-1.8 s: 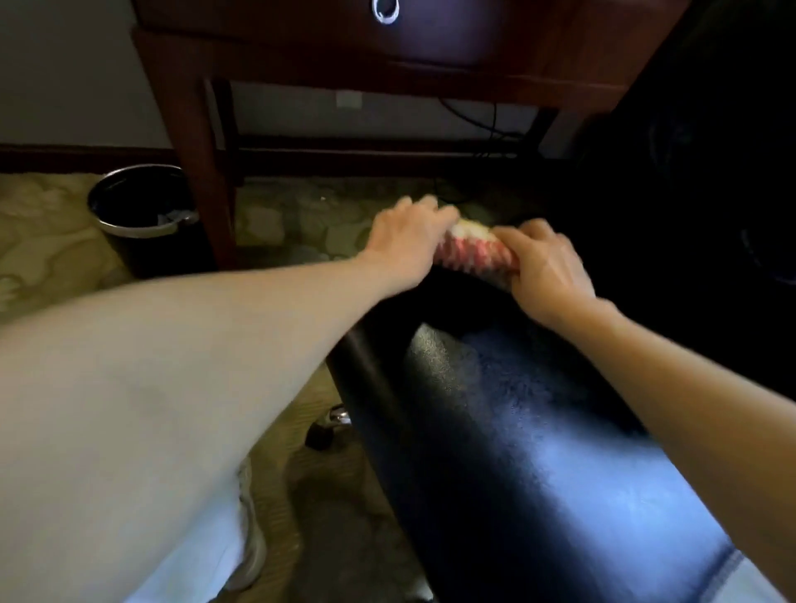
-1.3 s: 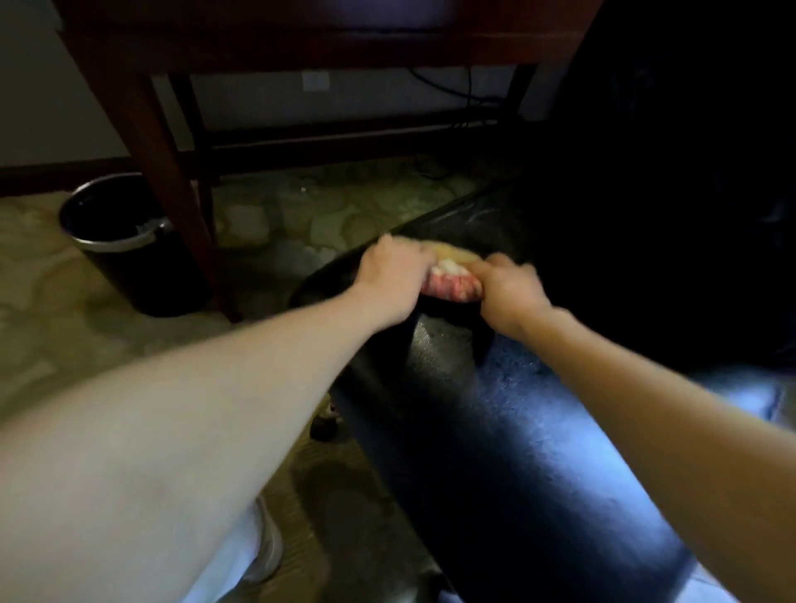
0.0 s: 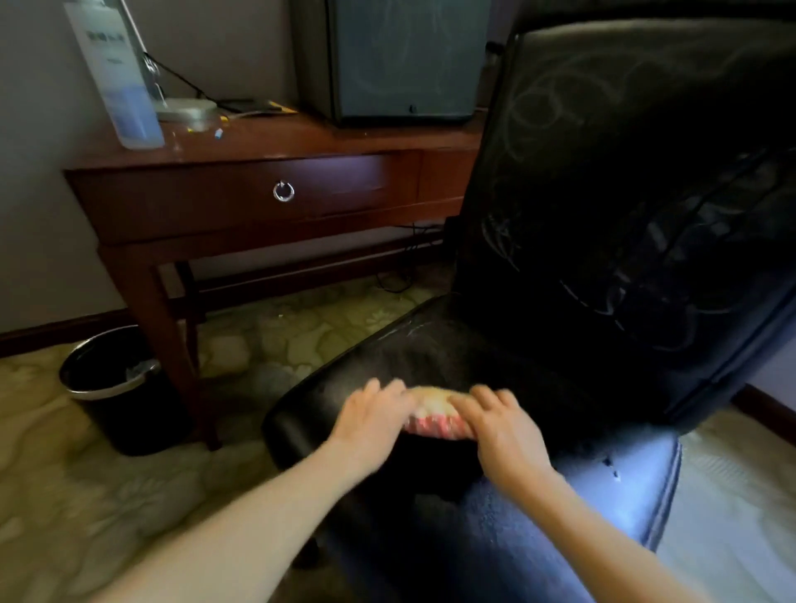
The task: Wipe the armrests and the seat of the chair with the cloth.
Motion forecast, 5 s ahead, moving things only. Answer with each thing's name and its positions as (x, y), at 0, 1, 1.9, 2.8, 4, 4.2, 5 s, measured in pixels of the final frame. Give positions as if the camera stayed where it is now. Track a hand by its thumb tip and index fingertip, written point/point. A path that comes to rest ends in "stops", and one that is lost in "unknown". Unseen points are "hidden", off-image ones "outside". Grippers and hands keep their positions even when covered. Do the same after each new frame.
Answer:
yellow and pink cloth: (435, 414) (434, 325) (500, 543) (518, 357) (568, 494) (581, 519) (613, 400)
black leather swivel chair: (553, 342) (504, 341) (601, 363) (544, 354) (574, 363) (585, 363) (548, 362)
left hand: (402, 402)/(420, 391) (404, 320)/(414, 317) (460, 538)/(474, 526) (494, 345)/(499, 338) (531, 501)/(544, 482) (547, 531)/(569, 497) (588, 386)/(607, 373)
right hand: (476, 423)/(453, 408) (446, 331)/(441, 314) (538, 552)/(512, 526) (535, 357)/(528, 346) (610, 551)/(587, 503) (624, 586)/(607, 543) (651, 419)/(635, 396)

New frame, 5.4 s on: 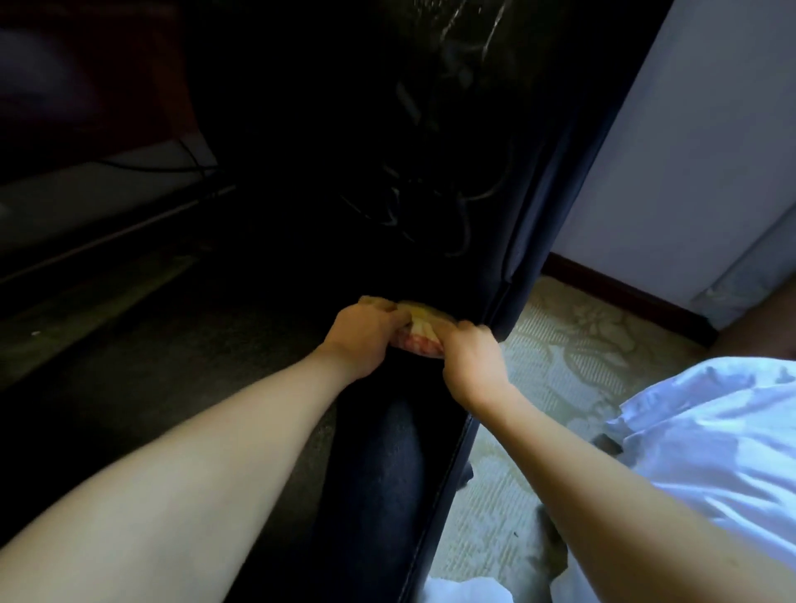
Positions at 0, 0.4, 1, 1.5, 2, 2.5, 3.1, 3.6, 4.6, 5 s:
yellow and pink cloth: (419, 328) (360, 463) (286, 597) outside (346, 512) (436, 354) (419, 478) (359, 534) (435, 359) (298, 520)
black leather swivel chair: (354, 286) (337, 267) (330, 255) (319, 268) (313, 282) (324, 300) (332, 280) (369, 296) (313, 294) (293, 275)
left hand: (391, 332)/(410, 313) (319, 500)/(347, 474) outside outside (293, 546)/(315, 524) (399, 349)/(423, 333) (376, 493)/(399, 470) outside/(332, 543) (402, 358)/(411, 355) (242, 569)/(271, 540)
right hand: (457, 345)/(438, 323) (398, 475)/(385, 453) outside/(319, 594) outside (404, 546)/(386, 526) (478, 367)/(454, 349) (467, 515)/(450, 475) (424, 554)/(395, 500) (471, 364)/(455, 347) (339, 553)/(328, 534)

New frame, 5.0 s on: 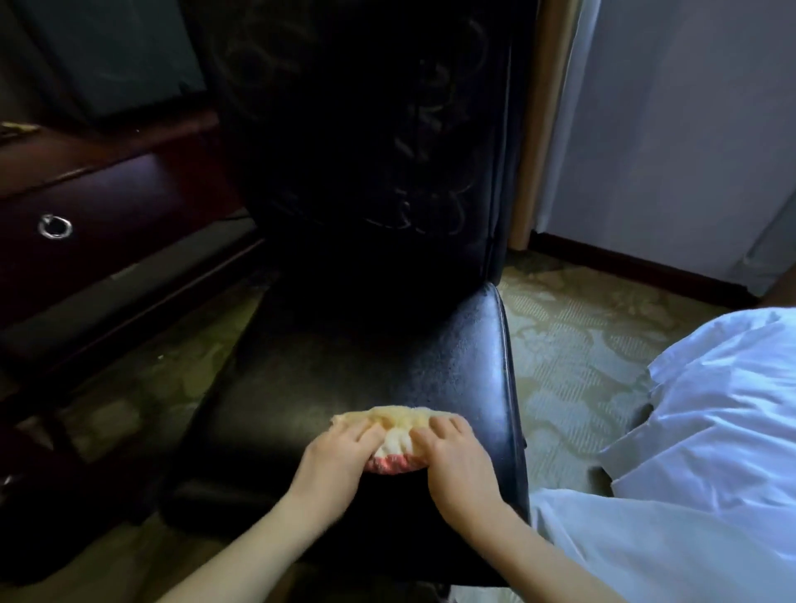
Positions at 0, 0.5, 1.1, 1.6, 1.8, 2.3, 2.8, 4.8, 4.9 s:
yellow and pink cloth: (396, 438) (333, 481) (397, 471) (271, 539) (247, 560) (237, 486) (216, 384) hidden hidden
black leather swivel chair: (373, 280) (378, 282) (321, 293) (255, 301) (238, 305) (250, 298) (270, 294) hidden hidden
left hand: (368, 460)/(380, 452) (295, 506)/(321, 475) (370, 503)/(375, 483) outside/(281, 585) (206, 595)/(233, 530) (235, 533)/(232, 478) (187, 408)/(194, 375) unknown
right hand: (425, 460)/(416, 447) (376, 530)/(354, 490) (434, 464)/(416, 448) (309, 538)/(284, 519) (278, 554)/(255, 553) (261, 471)/(238, 468) (248, 372)/(223, 366) unknown

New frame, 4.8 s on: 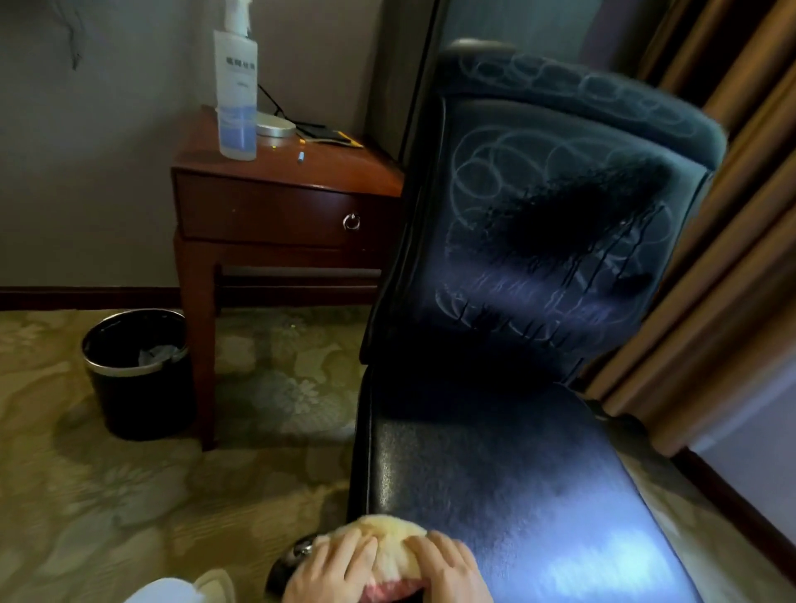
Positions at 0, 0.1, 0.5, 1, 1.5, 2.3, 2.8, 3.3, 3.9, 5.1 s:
yellow and pink cloth: hidden hidden (438, 392) (444, 398) (426, 587) outside outside outside (361, 419) (360, 548)
black leather swivel chair: hidden hidden (498, 377) (492, 373) (491, 367) (469, 369) (463, 373) (470, 376) (482, 355) (493, 366)

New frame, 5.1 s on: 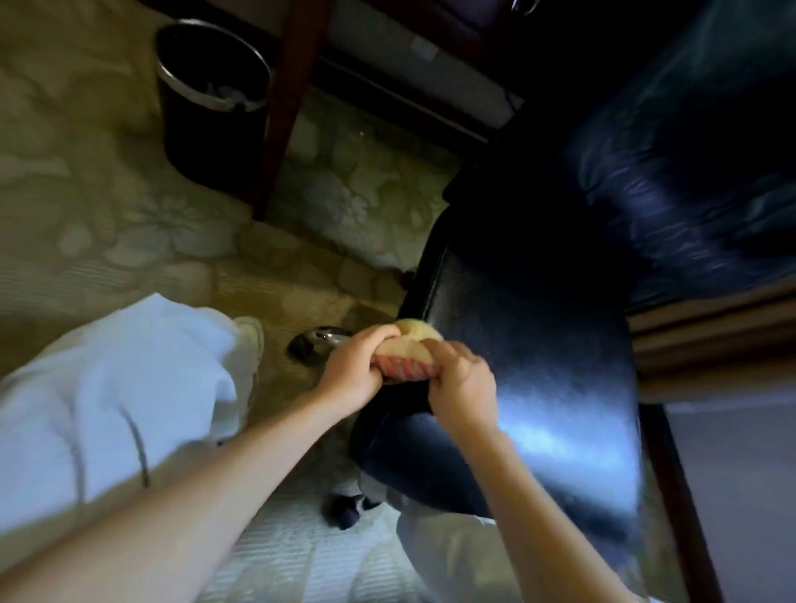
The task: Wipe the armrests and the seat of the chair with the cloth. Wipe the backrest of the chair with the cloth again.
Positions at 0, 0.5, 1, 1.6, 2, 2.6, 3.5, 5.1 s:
yellow and pink cloth: (408, 352) (399, 513) (478, 524) outside outside outside (750, 25) hidden
black leather swivel chair: (566, 261) (564, 264) (567, 241) (567, 241) (640, 140) (633, 144) (652, 151) hidden
left hand: (370, 368)/(399, 331) (363, 529)/(394, 484) (421, 511)/(485, 465) outside outside outside outside/(736, 15) unknown
right hand: (439, 378)/(419, 348) (429, 528)/(412, 482) (509, 576)/(496, 517) outside outside outside (724, 81)/(766, 32) unknown

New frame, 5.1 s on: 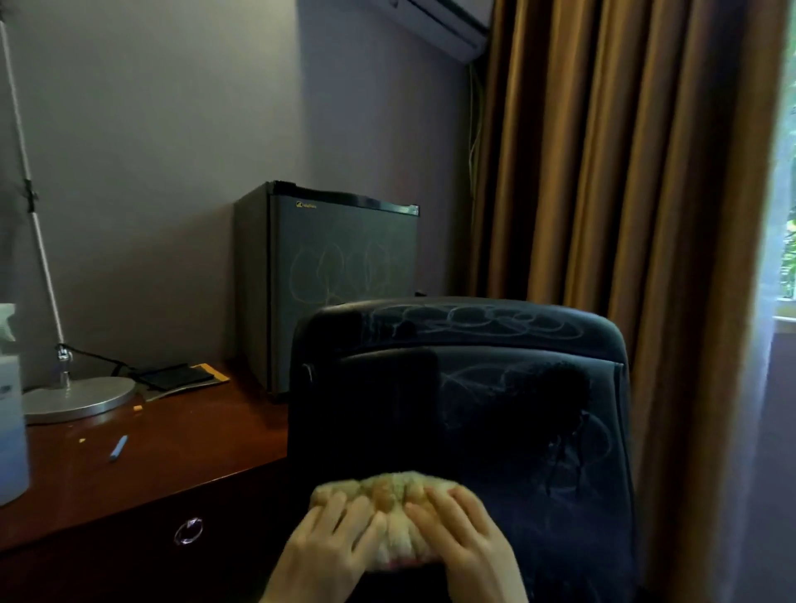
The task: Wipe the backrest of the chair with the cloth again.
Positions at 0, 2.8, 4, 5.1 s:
yellow and pink cloth: hidden (437, 503) (443, 339) (482, 460)
black leather swivel chair: hidden (489, 435) (483, 472) (484, 465)

